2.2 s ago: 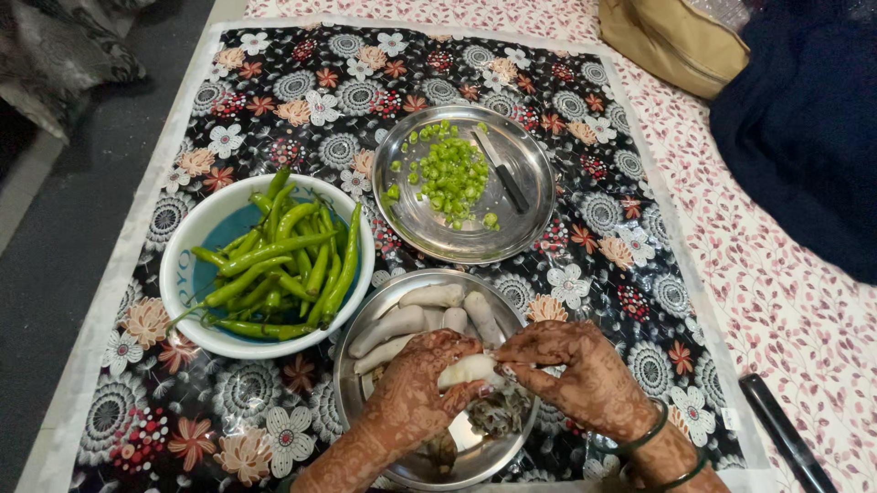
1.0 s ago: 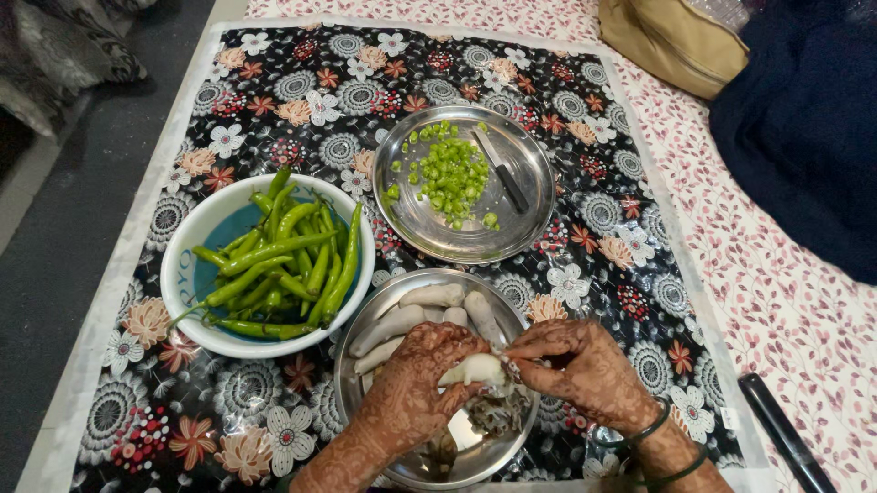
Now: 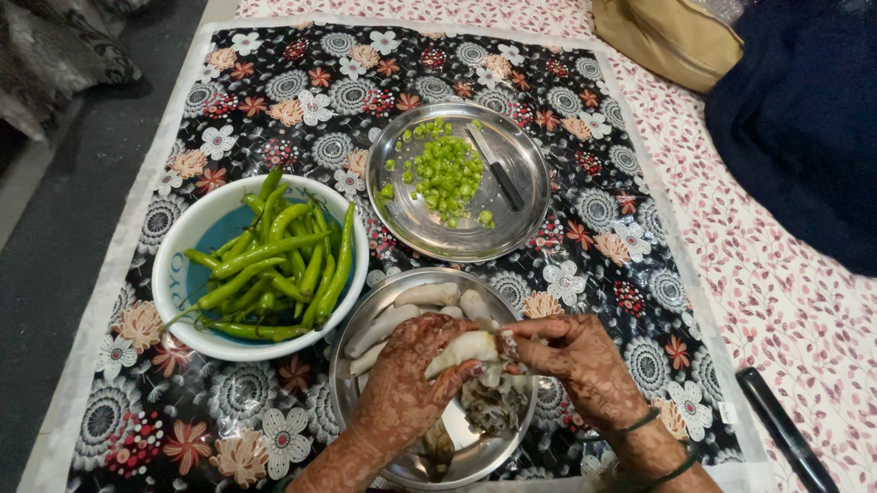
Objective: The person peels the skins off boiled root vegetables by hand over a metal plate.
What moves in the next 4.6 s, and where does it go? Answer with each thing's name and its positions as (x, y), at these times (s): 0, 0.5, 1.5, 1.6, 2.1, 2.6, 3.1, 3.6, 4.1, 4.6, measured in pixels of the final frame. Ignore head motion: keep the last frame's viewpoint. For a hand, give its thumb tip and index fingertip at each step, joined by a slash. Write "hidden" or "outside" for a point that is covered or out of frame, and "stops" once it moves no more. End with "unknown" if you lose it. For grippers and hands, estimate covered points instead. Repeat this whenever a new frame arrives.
large bulbous taro root: (463, 352) (474, 353) (469, 354) (472, 357) (470, 353) (459, 347) (461, 352) (464, 349) (446, 346) (430, 337)
left hand: (478, 371)/(467, 330) (472, 374)/(463, 331) (476, 375)/(469, 329) (476, 379)/(474, 337) (474, 375)/(465, 332) (480, 372)/(468, 326) (486, 369)/(470, 320) (480, 361)/(462, 321) (441, 327)/(423, 317) (416, 316)/(427, 322)

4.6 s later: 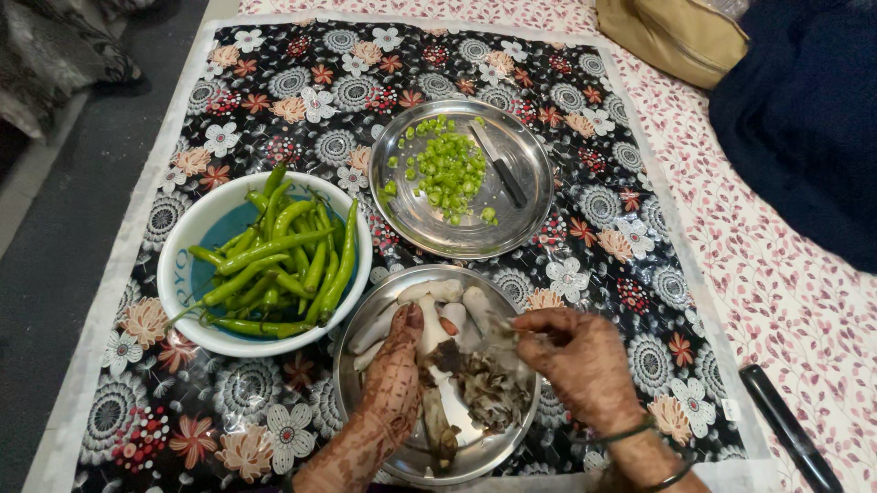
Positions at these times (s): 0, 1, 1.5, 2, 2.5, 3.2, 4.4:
left hand: (420, 311)/(431, 317) (447, 336)/(426, 309) (449, 340)/(427, 310) (440, 336)/(428, 311) (442, 336)/(419, 311) (432, 340)/(420, 325) (441, 334)/(423, 321)
right hand: (519, 345)/(518, 328) (463, 367)/(472, 355) (461, 371)/(465, 353) (468, 363)/(470, 345) (472, 365)/(475, 346) (483, 361)/(484, 342) (468, 381)/(470, 361)

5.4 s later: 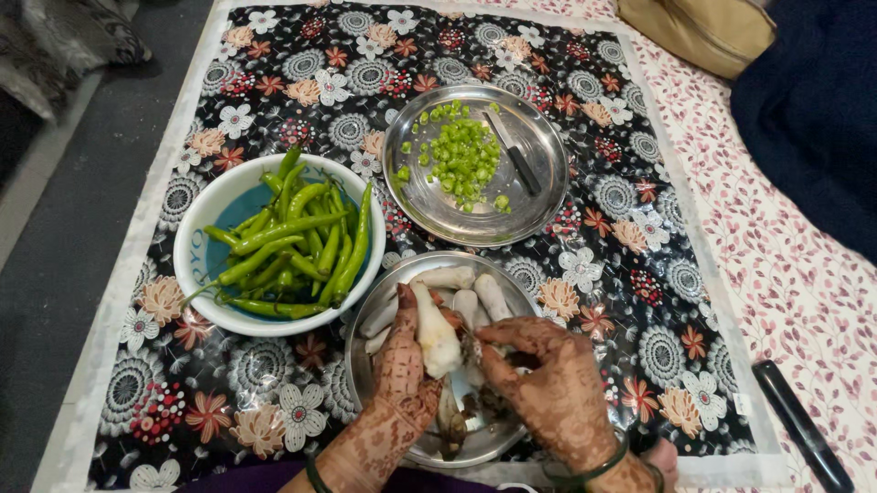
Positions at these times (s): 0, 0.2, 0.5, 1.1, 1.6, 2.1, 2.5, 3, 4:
large bulbous taro root: (436, 336) (434, 337) (439, 340) (439, 316) (447, 320) (446, 321) (411, 313) (437, 275) (412, 292)
left hand: (420, 298)/(442, 299) (421, 300)/(444, 305) (420, 301)/(451, 307) (424, 297)/(435, 280) (453, 324)/(430, 294) (419, 304)/(420, 292) (420, 294)/(422, 285) (432, 293)/(432, 264) (398, 362)/(394, 341)
right hand: (483, 355)/(484, 336) (472, 366)/(467, 342) (475, 371)/(470, 344) (508, 345)/(505, 324) (479, 358)/(490, 338) (524, 330)/(529, 319) (505, 384)/(494, 352) (529, 364)/(512, 337) (535, 352)/(530, 337)

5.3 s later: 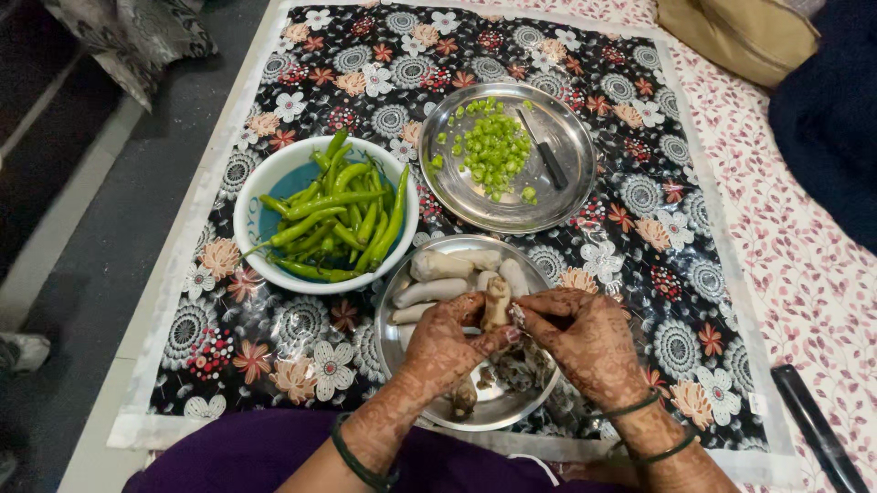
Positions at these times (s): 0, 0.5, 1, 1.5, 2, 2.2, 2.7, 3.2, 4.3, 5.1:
short brown-skinned taro root: (496, 304) (500, 302) (508, 303) (506, 300) (508, 305) (518, 305) (517, 311) (519, 316) (527, 323) (504, 340)
left hand: (519, 336)/(503, 308) (508, 330)/(498, 314) (514, 336)/(511, 313) (515, 332)/(508, 292) (513, 343)/(508, 297) (513, 334)/(515, 301) (515, 342)/(517, 308) (516, 351)/(519, 317) (532, 381)/(532, 335) (509, 361)/(510, 323)
right hand: (527, 319)/(527, 303) (524, 317)/(530, 312) (551, 308)/(558, 315) (537, 309)/(535, 296) (532, 310)/(536, 300) (553, 294)/(557, 288) (552, 303)/(545, 286) (547, 308)/(546, 294) (547, 315)/(550, 303) (545, 347)/(534, 332)

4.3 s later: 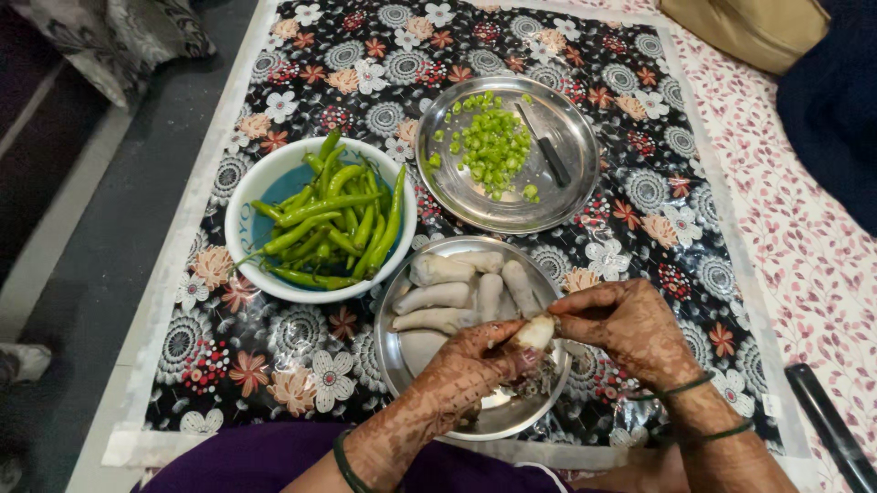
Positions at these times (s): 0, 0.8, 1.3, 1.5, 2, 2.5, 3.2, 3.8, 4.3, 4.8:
short brown-skinned taro root: (532, 336) (507, 355) (513, 356) (516, 349) (501, 327) (510, 327) (515, 316) (512, 317) (510, 320) (514, 313)
left hand: (538, 397)/(536, 348) (514, 377)/(514, 335) (515, 384)/(517, 343) (512, 375)/(515, 336) (505, 345)/(497, 313) (504, 347)/(499, 311) (497, 329)/(496, 300) (496, 334)/(495, 303) (496, 334)/(496, 305) (492, 321)/(505, 300)
right hand: (552, 326)/(555, 313) (551, 362)/(539, 345) (553, 354)/(549, 331) (574, 320)/(578, 309) (545, 341)/(541, 319) (561, 326)/(556, 313) (569, 326)/(557, 307) (567, 330)/(554, 308) (561, 330)/(553, 311) (567, 326)/(554, 306)

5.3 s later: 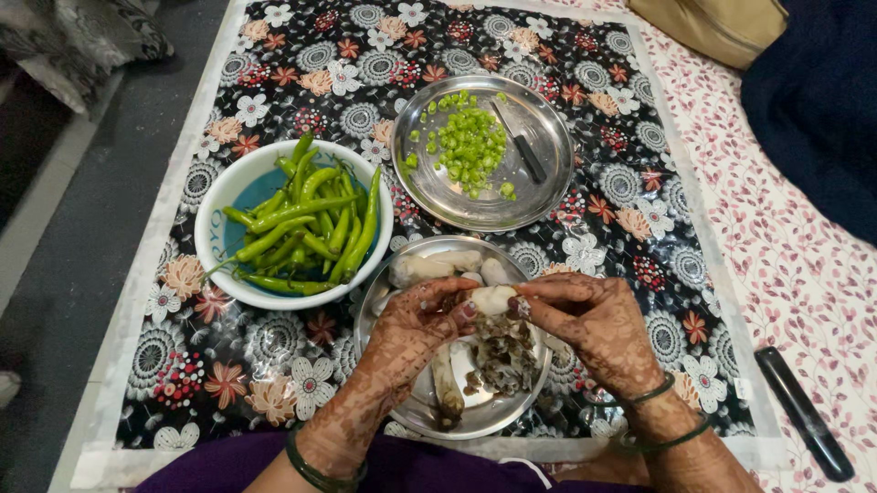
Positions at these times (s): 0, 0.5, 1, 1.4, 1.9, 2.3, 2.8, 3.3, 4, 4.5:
short brown-skinned taro root: (486, 301) (486, 301) (489, 308) (491, 304) (486, 313) (477, 313) (460, 331) (464, 320) (476, 314) (483, 324)
left hand: (470, 310)/(477, 287) (483, 318)/(477, 285) (482, 320)/(487, 286) (484, 325)/(487, 291) (488, 341)/(494, 306) (491, 341)/(495, 306) (491, 334)/(487, 300) (490, 339)/(483, 299) (495, 344)/(492, 308) (497, 344)/(499, 314)
right hand: (528, 311)/(521, 294) (525, 306)/(522, 289) (532, 318)/(521, 295) (532, 311)/(526, 295) (528, 324)/(514, 304) (556, 296)/(549, 279) (475, 345)/(478, 318) (533, 300)/(532, 285) (505, 326)/(504, 312) (521, 318)/(521, 304)

